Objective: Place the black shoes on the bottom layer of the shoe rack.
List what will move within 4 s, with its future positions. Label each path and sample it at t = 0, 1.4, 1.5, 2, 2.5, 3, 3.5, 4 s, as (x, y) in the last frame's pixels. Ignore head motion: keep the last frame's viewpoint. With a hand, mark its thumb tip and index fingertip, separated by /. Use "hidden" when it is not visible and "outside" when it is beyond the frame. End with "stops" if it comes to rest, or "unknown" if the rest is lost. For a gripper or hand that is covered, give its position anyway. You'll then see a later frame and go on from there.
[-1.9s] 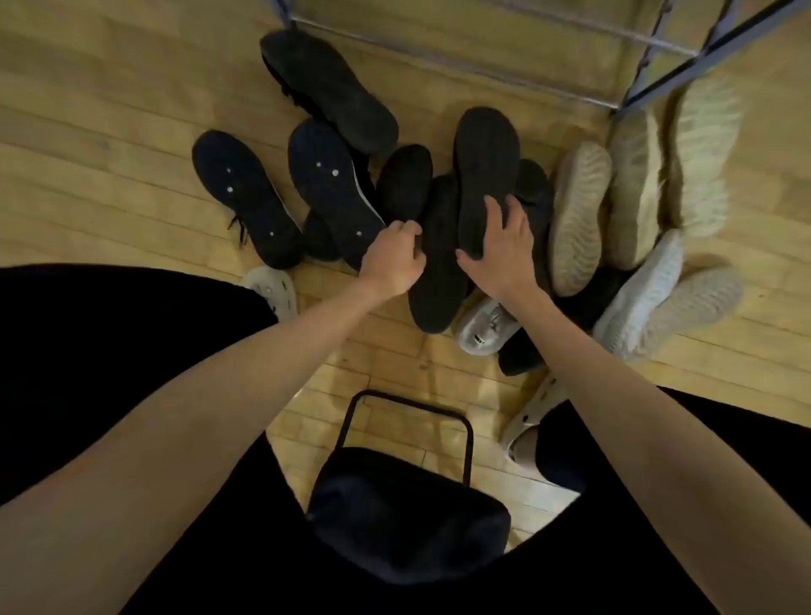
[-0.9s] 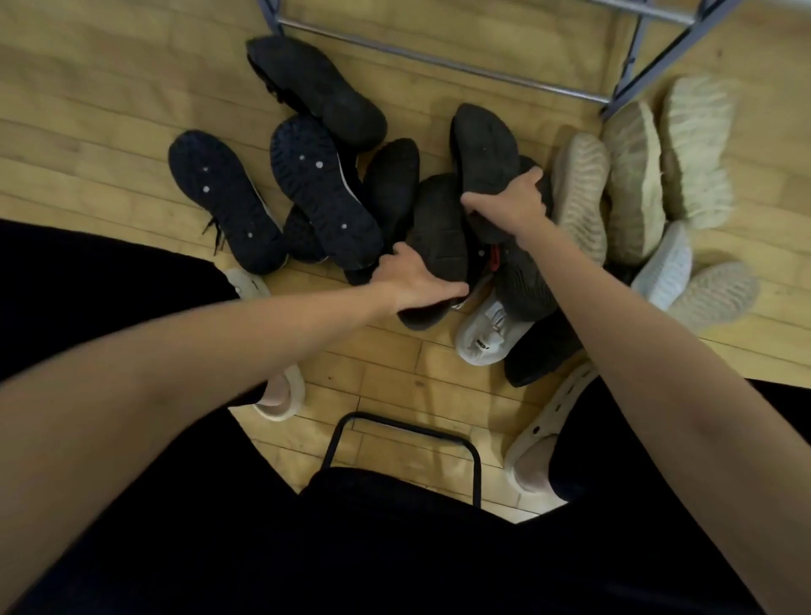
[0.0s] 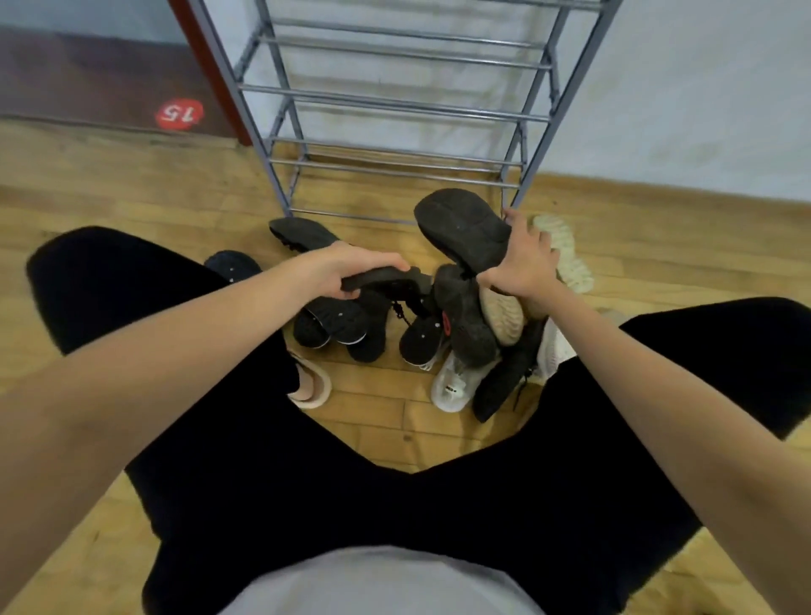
black shoe with orange marks: (390, 284) (431, 293) (429, 293) (418, 239) (422, 203) stops
black shoe with orange marks: (466, 233) (489, 268) (486, 269) (474, 227) (476, 199) stops
left hand: (410, 265)/(388, 269) (437, 310)/(409, 269) (434, 309)/(402, 270) (416, 241)/(402, 235) (428, 214)/(421, 209) (426, 215)/(419, 209) (409, 288)/(412, 287) (411, 339)/(408, 323)
right hand: (478, 278)/(505, 214) (497, 262)/(502, 280) (488, 275)/(498, 285) (486, 234)/(488, 239) (484, 205)/(491, 212) (479, 225)/(482, 223) (467, 287)/(470, 275) (449, 346)/(478, 313)

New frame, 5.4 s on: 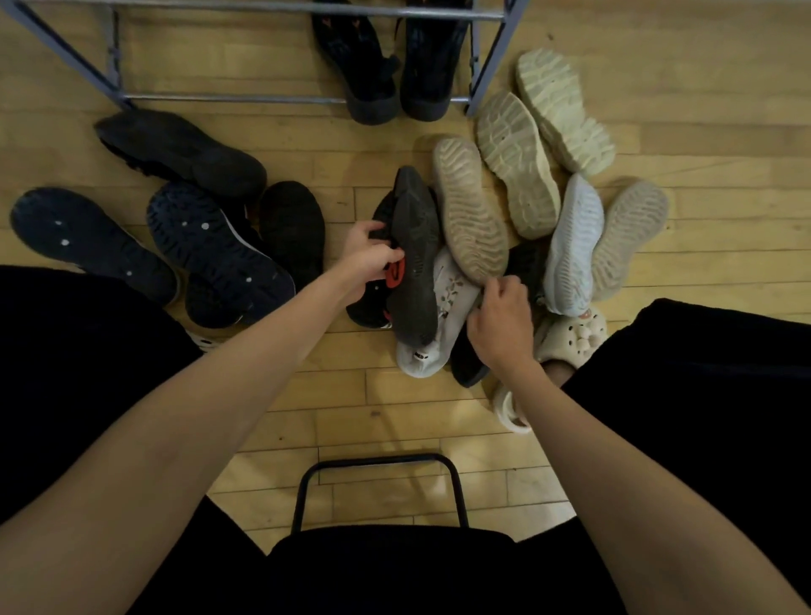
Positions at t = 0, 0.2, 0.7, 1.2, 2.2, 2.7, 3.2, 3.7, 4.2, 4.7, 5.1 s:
black shoe with red straps: (414, 257) (405, 257) (397, 259) (390, 264) (350, 270) (356, 238) (335, 243) (316, 227) (320, 170) (337, 160) (318, 182)
black shoe with red straps: (181, 153) (181, 153) (181, 153) (181, 153) (181, 153) (181, 153) (181, 153) (181, 153) (180, 150) (162, 146) (204, 207)
black sneaker with white edge and green stripes: (219, 250) (219, 250) (219, 250) (219, 250) (219, 250) (217, 243) (200, 249) (133, 250) (122, 247) stops
black sneaker with gray pattern: (501, 311) (498, 315) (492, 310) (493, 318) (432, 302) stops
left hand: (401, 256)/(384, 229) (383, 257)/(383, 238) (385, 262)/(366, 239) (377, 266)/(361, 240) (329, 271)/(326, 249) (273, 263)/(182, 292) (230, 241)/(204, 294) (195, 254)/(141, 295) (239, 151)/(226, 189) (189, 157)/(164, 156) (189, 216)/(196, 208)
right hand: (478, 306)/(489, 284) (494, 318)/(537, 298) (495, 335)/(491, 306) (496, 339)/(495, 315) (342, 287)/(364, 277) (354, 247)/(385, 234) (337, 255)/(360, 239) (320, 241)/(346, 223) (326, 184)/(350, 171) (344, 173)/(370, 157) (330, 188)/(320, 189)

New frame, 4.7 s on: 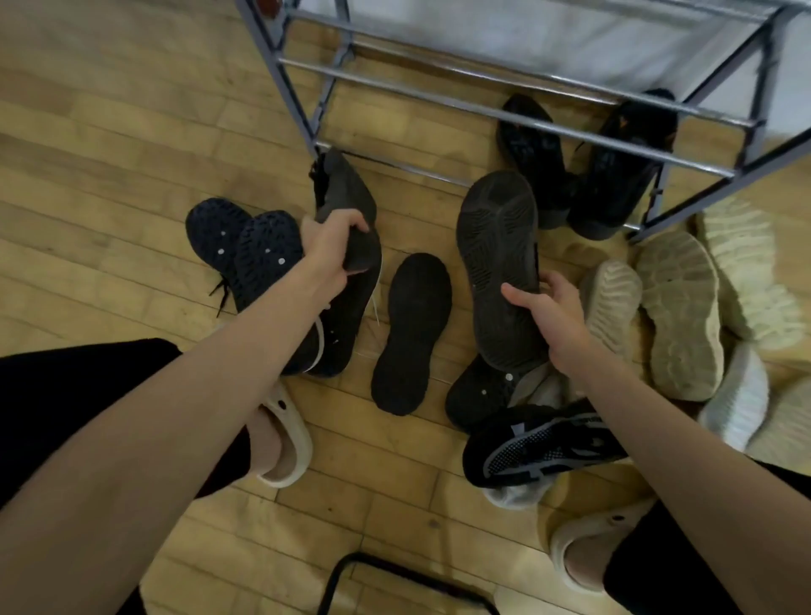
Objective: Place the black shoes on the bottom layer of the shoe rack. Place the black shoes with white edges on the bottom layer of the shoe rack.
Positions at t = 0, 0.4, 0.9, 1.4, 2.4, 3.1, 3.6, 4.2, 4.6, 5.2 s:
black shoe with red straps: (503, 270) (492, 296) (482, 304) (454, 248) (452, 125) stops
black shoe with red straps: (345, 209) (367, 278) (376, 286) (360, 200) (382, 114) stops
black sneaker with white edge and green stripes: (275, 281) (275, 281) (275, 281) (275, 281) (275, 281) (275, 281) (274, 293) (334, 270) (410, 285) (411, 296)
black sneaker with white edge and green stripes: (218, 238) (218, 238) (218, 238) (218, 238) (218, 238) (218, 238) (218, 238) (218, 238) (218, 238) (237, 267)
left hand: (366, 227)/(340, 215) (350, 286)/(353, 274) (345, 285)/(385, 300) (360, 220)/(348, 222) (378, 166)/(366, 152) (315, 296)/(272, 277) (327, 322)/(256, 334) (355, 337)/(296, 309) (411, 362)/(363, 315) (285, 287)/(234, 295)
right hand: (503, 282)/(529, 269) (494, 301)/(476, 293) (497, 297)/(479, 307) (462, 278)/(474, 253) (438, 196)/(457, 163) (425, 326)/(446, 290) (381, 387)/(410, 336) (399, 329)/(407, 326) (409, 312)/(414, 300) (422, 310)/(420, 297)

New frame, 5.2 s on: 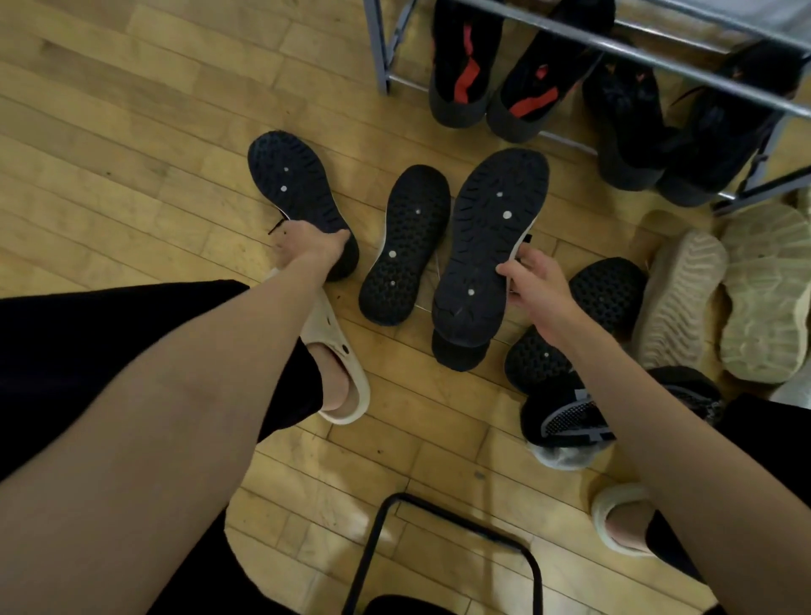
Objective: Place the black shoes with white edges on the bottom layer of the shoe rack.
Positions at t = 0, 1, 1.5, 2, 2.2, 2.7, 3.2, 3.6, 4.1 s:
black sneaker with white edge and green stripes: (489, 247) (560, 289) (581, 283) (649, 256) (739, 253) outside outside outside outside
black sneaker with white edge and green stripes: (302, 203) (453, 259) (455, 256) (504, 225) (561, 198) (720, 57) outside outside outside
left hand: (350, 229)/(296, 233) (473, 300)/(417, 266) (433, 249)/(448, 260) (522, 219)/(484, 230) (554, 238)/(501, 199) (683, 150)/(628, 95) (766, 13)/outside (732, 54)/outside (530, 233)/(526, 196)
right hand: (499, 263)/(494, 249) (582, 294)/(556, 282) (615, 261)/(572, 262) (613, 265)/(640, 232) (716, 276)/(740, 228) outside outside outside (601, 302)/(618, 267)

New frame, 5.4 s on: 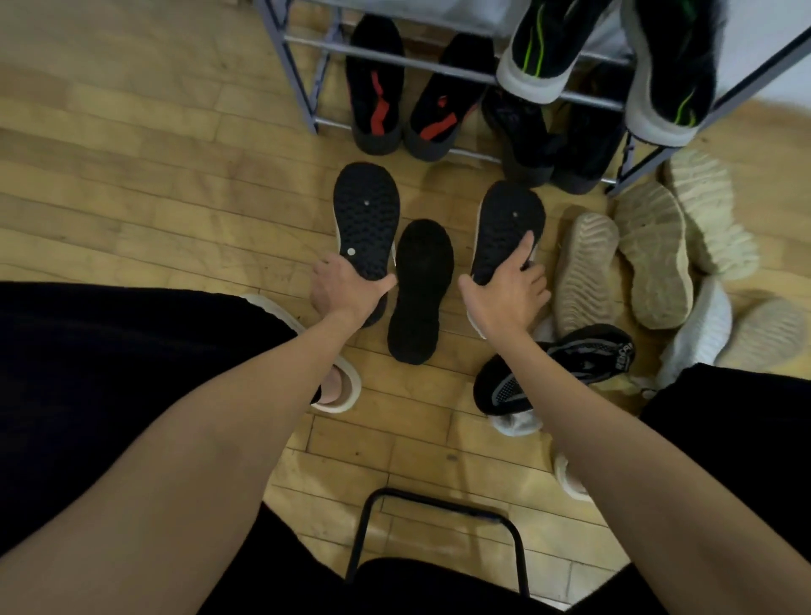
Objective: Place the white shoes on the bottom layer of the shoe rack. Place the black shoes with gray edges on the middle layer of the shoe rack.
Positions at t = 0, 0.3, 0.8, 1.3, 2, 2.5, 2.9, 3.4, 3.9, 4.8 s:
white sneaker with black sole: (366, 238) (413, 216) (444, 231) (337, 87) outside outside (341, 3) stops
white sneaker with black sole: (503, 251) (547, 232) (601, 236) (533, 93) outside (442, 1) (433, 20) stops
black sneaker with gray pattern: (555, 368) (555, 368) (555, 368) (555, 368) (555, 368) (555, 368) (555, 368) (555, 368) (548, 369) (537, 302)
left hand: (396, 275)/(339, 265) (446, 233)/(375, 235) (461, 250)/(400, 234) (383, 79)/(358, 78) outside/(332, 1) (359, 2)/outside (404, 162)/(385, 141) (509, 337)/(506, 318) (444, 311)/(414, 277) (439, 319)/(407, 310)
right hand: (463, 274)/(537, 233) (511, 247)/(585, 204) (600, 239)/(571, 238) (548, 117)/(539, 109) (478, 2)/(478, 12) (448, 44)/(450, 55) (502, 219)/(508, 188) (582, 361)/(577, 308) (554, 384)/(540, 334) (547, 295)/(515, 303)

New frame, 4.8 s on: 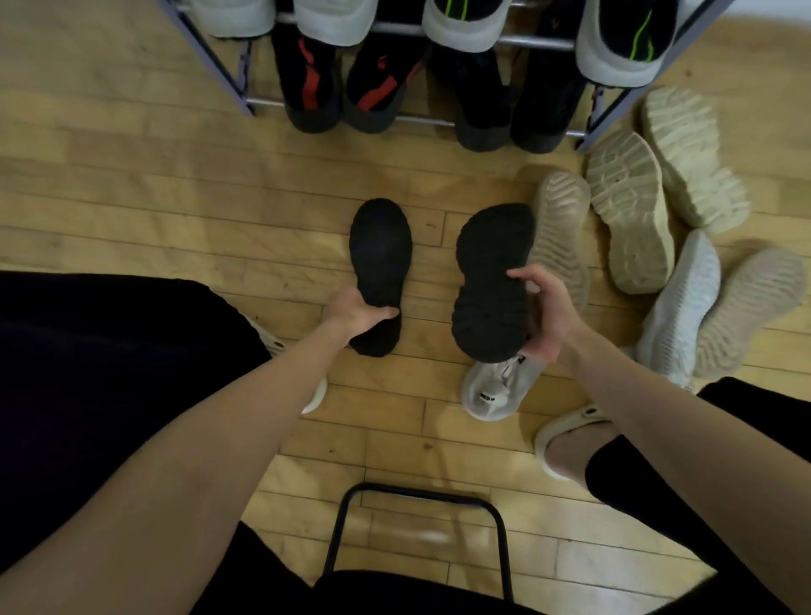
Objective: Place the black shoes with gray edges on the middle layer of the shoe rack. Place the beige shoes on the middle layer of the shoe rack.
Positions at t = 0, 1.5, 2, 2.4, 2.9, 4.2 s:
black sneaker with gray pattern: (494, 281) outside outside outside outside hidden
black sneaker with gray pattern: (379, 276) outside outside outside outside hidden
left hand: (400, 306)/(368, 298) outside outside outside (524, 132)/(529, 80) (542, 247)/(585, 249)
right hand: (503, 273)/(475, 283) outside outside outside (639, 209)/(659, 162) (655, 304)/(667, 263)

